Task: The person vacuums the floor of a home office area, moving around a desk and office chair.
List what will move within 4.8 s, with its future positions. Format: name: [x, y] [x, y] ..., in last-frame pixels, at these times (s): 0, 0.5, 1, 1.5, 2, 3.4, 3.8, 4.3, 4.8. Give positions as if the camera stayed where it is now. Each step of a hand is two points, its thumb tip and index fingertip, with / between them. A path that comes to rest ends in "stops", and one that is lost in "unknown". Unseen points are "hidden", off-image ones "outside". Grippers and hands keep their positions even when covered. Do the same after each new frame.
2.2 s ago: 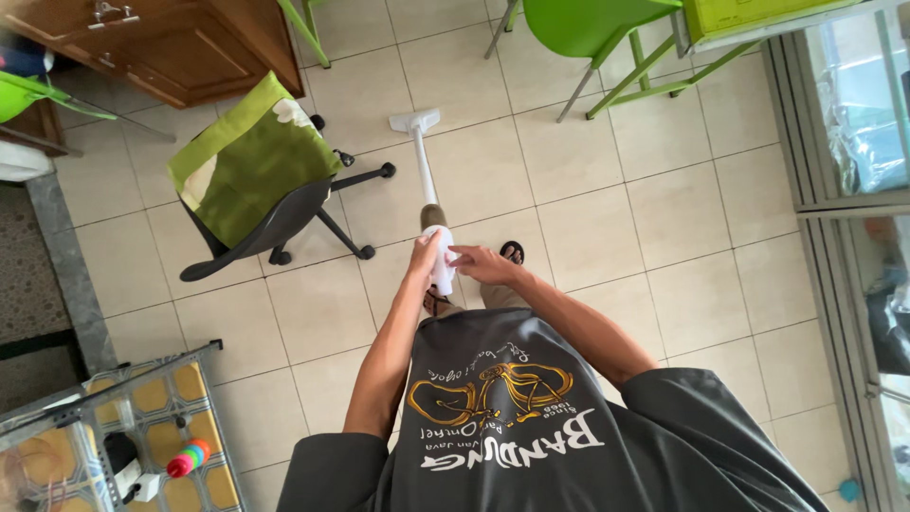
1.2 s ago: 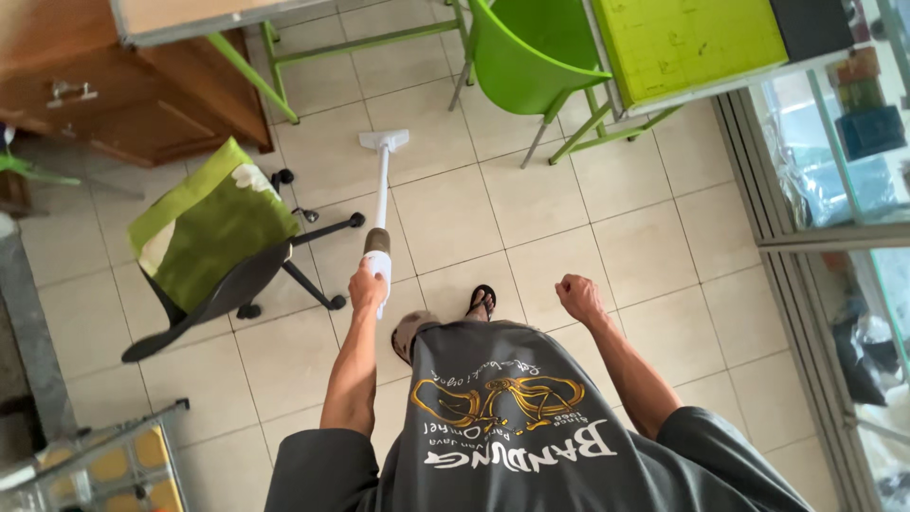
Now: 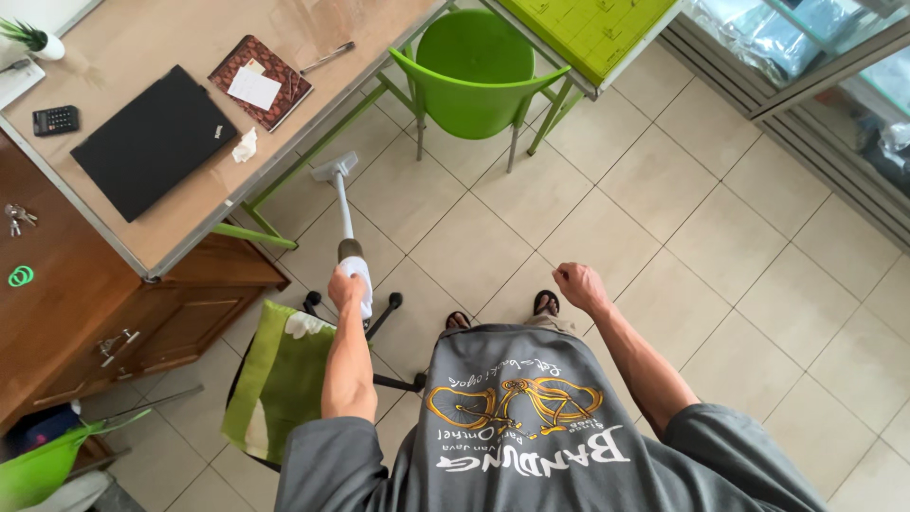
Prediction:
white stick vacuum cleaner: [350, 246] [368, 253] [407, 272] [452, 301] [477, 310] [430, 375] [415, 379] [416, 370] [446, 334]
left hand: [353, 269]/[342, 261] [376, 281]/[361, 275] [421, 296]/[403, 289] [469, 330]/[458, 324] [490, 346]/[473, 336] [451, 406]/[437, 406] [438, 396]/[427, 401] [437, 390]/[425, 391] [467, 360]/[454, 360]
right hand: [554, 273]/[559, 276] [543, 271]/[548, 273] [576, 269]/[579, 270] [604, 280]/[607, 279] [606, 285]/[608, 282] [579, 311]/[582, 308] [583, 311]/[585, 308] [600, 296]/[603, 295] [630, 281]/[633, 281]

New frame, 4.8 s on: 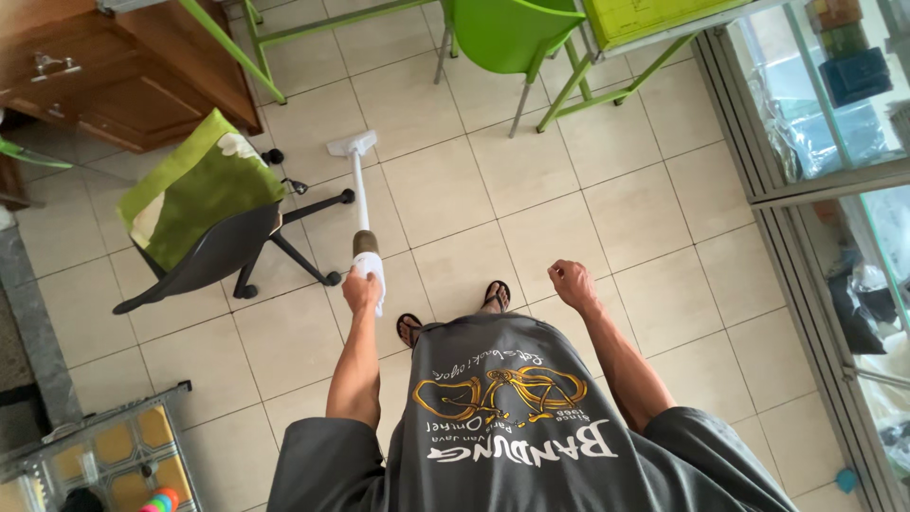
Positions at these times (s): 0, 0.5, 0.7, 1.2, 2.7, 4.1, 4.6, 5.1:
white stick vacuum cleaner: [364, 239] [409, 229] [425, 231] [437, 243] [387, 340] [397, 317] [443, 294] [503, 283]
left hand: [370, 271]/[360, 267] [409, 262]/[396, 250] [424, 265]/[412, 254] [433, 283]/[421, 269] [398, 379]/[379, 373] [409, 345]/[396, 343] [449, 326]/[435, 318] [503, 320]/[491, 309]
right hand: [548, 269]/[551, 271] [566, 271]/[570, 274] [574, 271]/[577, 274] [581, 263]/[583, 264] [538, 284]/[540, 282] [616, 300]/[617, 299] [635, 303]/[636, 303] [652, 315]/[653, 315]

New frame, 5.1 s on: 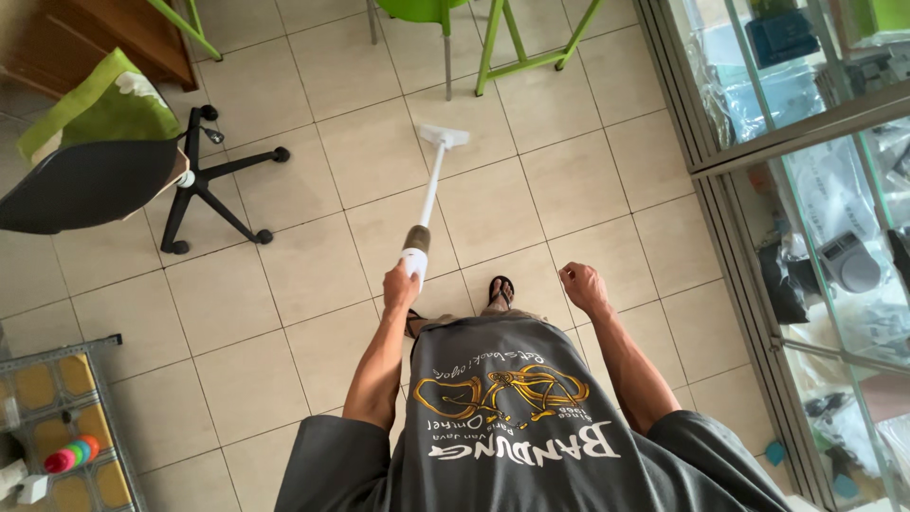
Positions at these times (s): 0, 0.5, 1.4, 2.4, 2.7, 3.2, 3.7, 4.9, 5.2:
white stick vacuum cleaner: [419, 235] [446, 241] [424, 263] [379, 288] [360, 296] [334, 305] [306, 310] [320, 294] [326, 293]
left hand: [417, 271]/[408, 260] [438, 278]/[429, 261] [413, 298]/[404, 284] [372, 328]/[359, 313] [356, 335]/[344, 322] [334, 344]/[321, 335] [308, 347]/[294, 339] [347, 327]/[330, 325] [356, 324]/[341, 323]
right hand: [559, 271]/[562, 272] [567, 273]/[570, 275] [538, 264]/[541, 264] [495, 264]/[499, 262] [486, 266]/[490, 264] [456, 263]/[460, 261] [427, 253]/[432, 251] [187, 162]/[158, 137] [176, 158]/[157, 142]

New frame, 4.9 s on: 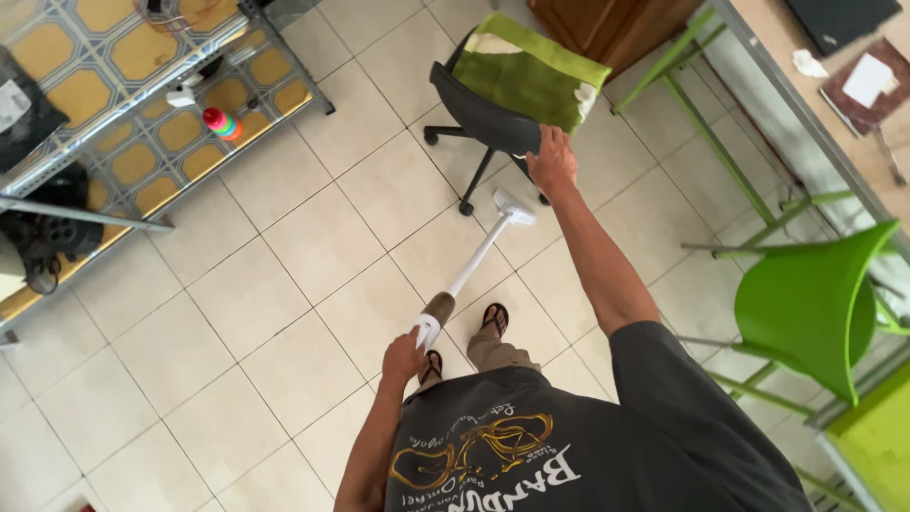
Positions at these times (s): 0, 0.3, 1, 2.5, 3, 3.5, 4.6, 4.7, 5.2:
white stick vacuum cleaner: [444, 303] [446, 307] [439, 345] [411, 353] [403, 323] [397, 305] [397, 291] [398, 290] [415, 274]
black wheeled office chair with green cushion: [516, 100] [515, 91] [520, 99] [525, 119] [515, 134] [508, 139] [580, 177] [594, 183] [654, 204]
left hand: [424, 344]/[418, 324] [430, 351]/[424, 332] [425, 398]/[417, 376] [409, 401]/[395, 386] [406, 366]/[391, 353] [398, 345]/[385, 333] [392, 329]/[379, 314] [393, 327]/[380, 311] [404, 311]/[393, 295]
right hand: [528, 155]/[543, 126] [524, 136]/[532, 116] [534, 126]/[534, 119] [554, 143]/[562, 133] [525, 161]/[541, 162] [514, 177]/[529, 164] [604, 213]/[607, 213] [613, 221]/[618, 221] [660, 240]/[677, 243]

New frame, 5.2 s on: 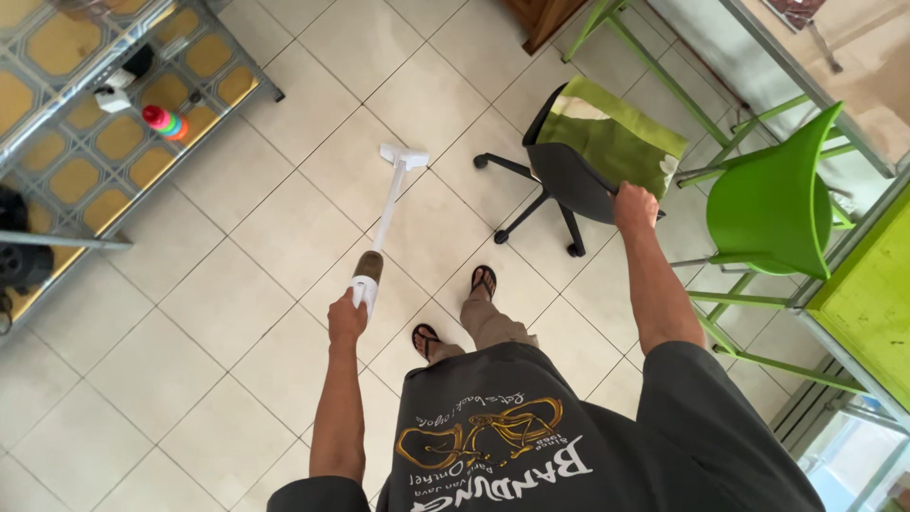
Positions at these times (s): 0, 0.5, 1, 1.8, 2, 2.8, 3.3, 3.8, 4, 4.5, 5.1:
white stick vacuum cleaner: [371, 262] [372, 249] [379, 225] [403, 182] [383, 174] [344, 142] [372, 125] [399, 117] [414, 120] [466, 135] [480, 106]
black wheeled office chair with green cushion: [597, 159] [634, 175] [636, 176] [648, 191] stops
left hand: [364, 300]/[351, 286] [360, 288]/[349, 271] [359, 261]/[351, 241] [374, 205]/[373, 189] [356, 198]/[353, 186] [325, 169]/[312, 150] [351, 154]/[355, 131] [374, 144]/[381, 122] [387, 145]/[397, 124] [434, 151]/[449, 134] [454, 116]/[466, 104]
right hand: [607, 193]/[622, 194] [631, 196]/[647, 200] [613, 202]/[635, 192] [529, 279]/[536, 280] [517, 269]/[523, 271] [507, 267]/[509, 269] [502, 234]/[511, 227] [499, 199]/[503, 209] [505, 200]/[512, 224] [553, 227]/[546, 247] [527, 189]/[519, 202]

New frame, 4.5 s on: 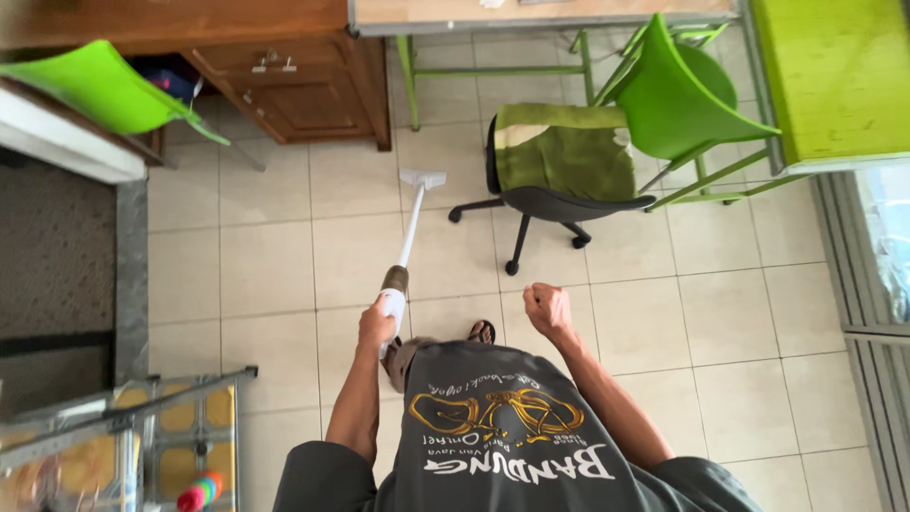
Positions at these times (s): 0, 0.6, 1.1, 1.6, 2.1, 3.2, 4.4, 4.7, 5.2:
white stick vacuum cleaner: [397, 276] [384, 249] [323, 265] [280, 278] [245, 293] [229, 280] [356, 243] [391, 247] [411, 246]
left hand: [390, 313]/[384, 288] [375, 277]/[373, 256] [308, 295]/[306, 278] [267, 308]/[261, 293] [235, 320]/[225, 308] [233, 296]/[227, 289] [354, 271]/[345, 259] [387, 275]/[384, 263] [401, 271]/[397, 255]
right hand: [528, 287]/[539, 304] [484, 288]/[488, 299] [418, 282]/[424, 290] [378, 286]/[386, 293] [355, 290]/[365, 297] [405, 292]/[412, 298] [487, 303]/[492, 312] [488, 303]/[493, 312] [495, 310]/[497, 319]

